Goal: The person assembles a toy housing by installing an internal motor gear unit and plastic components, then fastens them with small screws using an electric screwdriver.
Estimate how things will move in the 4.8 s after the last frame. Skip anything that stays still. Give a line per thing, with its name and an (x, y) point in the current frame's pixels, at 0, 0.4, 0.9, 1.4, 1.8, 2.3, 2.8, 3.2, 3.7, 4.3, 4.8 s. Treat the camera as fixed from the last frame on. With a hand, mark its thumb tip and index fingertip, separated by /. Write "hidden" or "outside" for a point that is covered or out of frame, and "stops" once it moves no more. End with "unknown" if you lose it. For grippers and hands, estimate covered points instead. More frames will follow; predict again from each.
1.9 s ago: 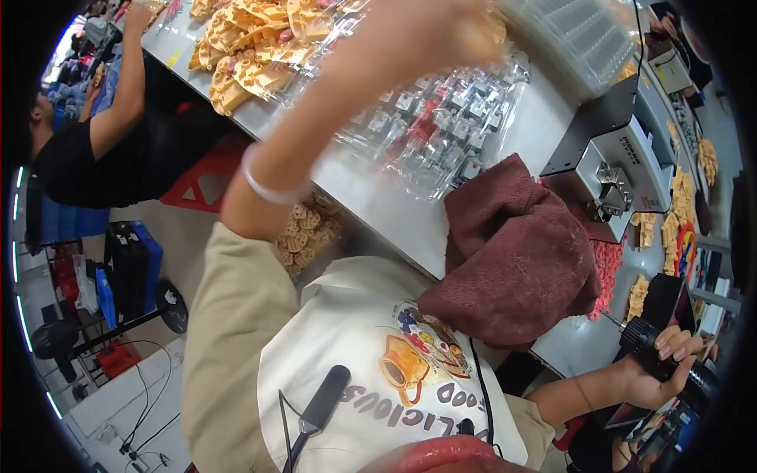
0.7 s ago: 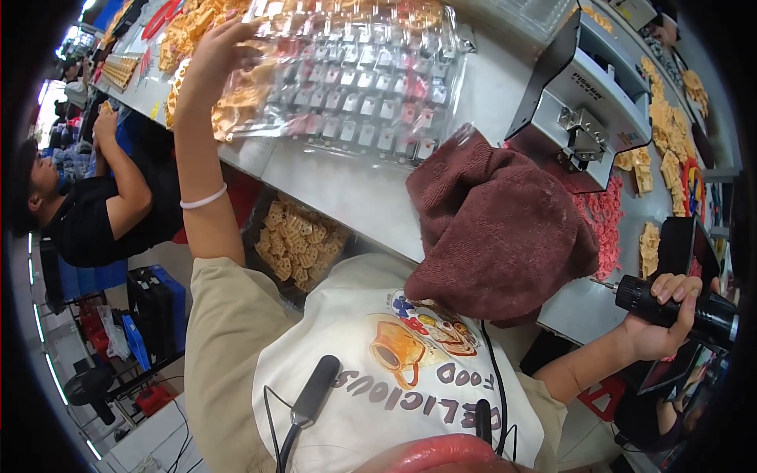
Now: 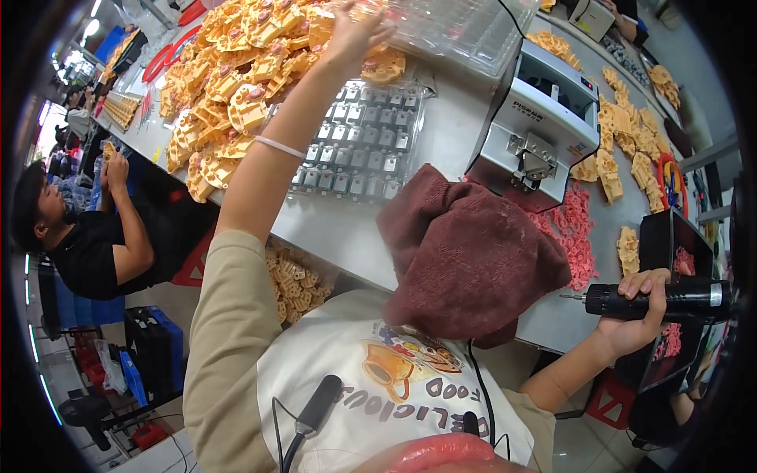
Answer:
clear plastic tray cover: (438, 24) (458, 26) (462, 38) (467, 38) (451, 36) (463, 39) (465, 38) (462, 38) (450, 32) stops
left hand: (371, 14)/(344, 4) (415, 6)/outside (455, 40)/(459, 20) (458, 34)/(456, 9) (450, 42)/(455, 22) (441, 48)/(458, 34) (429, 46)/(456, 37) (447, 45)/(463, 31) outside outside outside
right hand: (661, 283)/(656, 278) (658, 280)/(675, 256) (653, 271)/(673, 247) (654, 277)/(674, 254) stops

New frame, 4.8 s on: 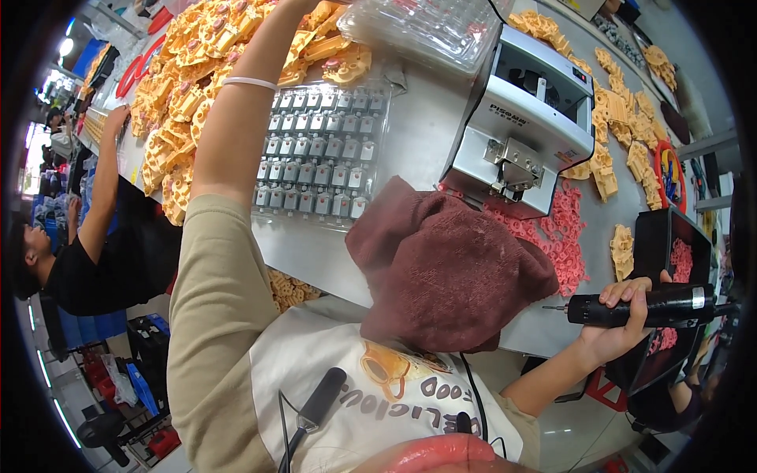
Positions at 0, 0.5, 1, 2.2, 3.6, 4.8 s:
black electric screwdriver: (641, 306) (641, 311) (640, 315) (638, 310) (641, 340) (625, 258)
clear plastic tray cover: (420, 26) (369, 27) (418, 23) (431, 28) (436, 30) hidden
left hand: outside outside outside (434, 1)/outside (445, 4)/outside (288, 168)/(275, 125)
right hand: (642, 291)/(665, 267) (642, 295)/(659, 272) (640, 295)/(661, 271) (638, 289)/(661, 270) (642, 320)/(663, 301) (605, 271)/(631, 263)

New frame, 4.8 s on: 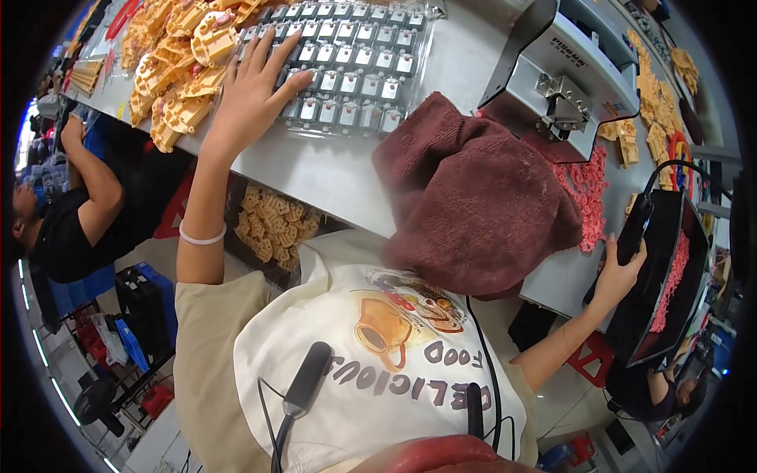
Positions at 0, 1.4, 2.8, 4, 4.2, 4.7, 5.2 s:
black electric screwdriver: (634, 231) (652, 225) (615, 233) stops
yellow toy housing: (630, 206) (630, 206) (641, 211) (529, 239) (535, 240) (527, 228) (519, 211)
small silver motor: hidden hidden (204, 105) (552, 191) (552, 204) (534, 203) (527, 189)
left hand: (306, 80)/(294, 35) (216, 108)/(227, 87) (211, 111)/(208, 96) (552, 213)/(554, 165) (559, 204)/(576, 205) (528, 232)/(565, 202) (498, 247)/(552, 190)
right hand: (616, 237)/(639, 237) (621, 229)/(646, 225) (636, 209)/(656, 193) (558, 248)/(603, 224) (585, 257)/(616, 246) (597, 254)/(617, 248) (600, 223)/(606, 207)

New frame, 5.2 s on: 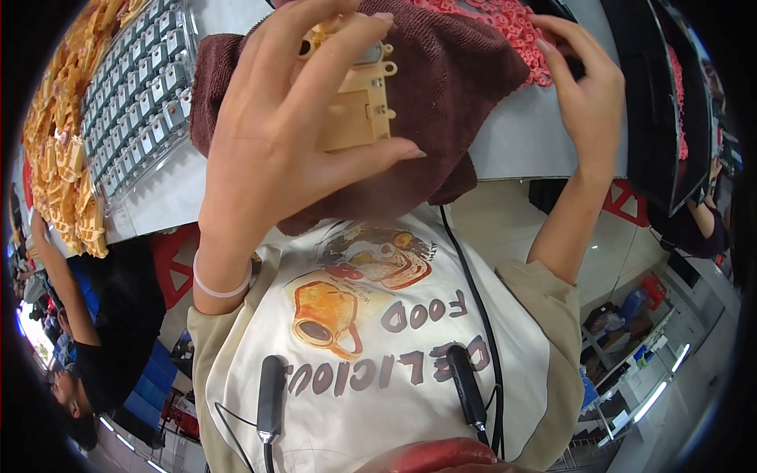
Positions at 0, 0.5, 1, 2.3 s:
small silver motor: (369, 52) (385, 64) stops
small pink plastic retainer: hidden hidden (542, 25) (382, 55)
left hand: (394, 147)/(400, 27) (407, 182)/(425, 41) (418, 165)/(432, 33) (389, 125)/(395, 41)
right hand: (545, 42)/(541, 19) (525, 31)/(521, 18) (555, 33)/(552, 25) (389, 81)/(396, 37)

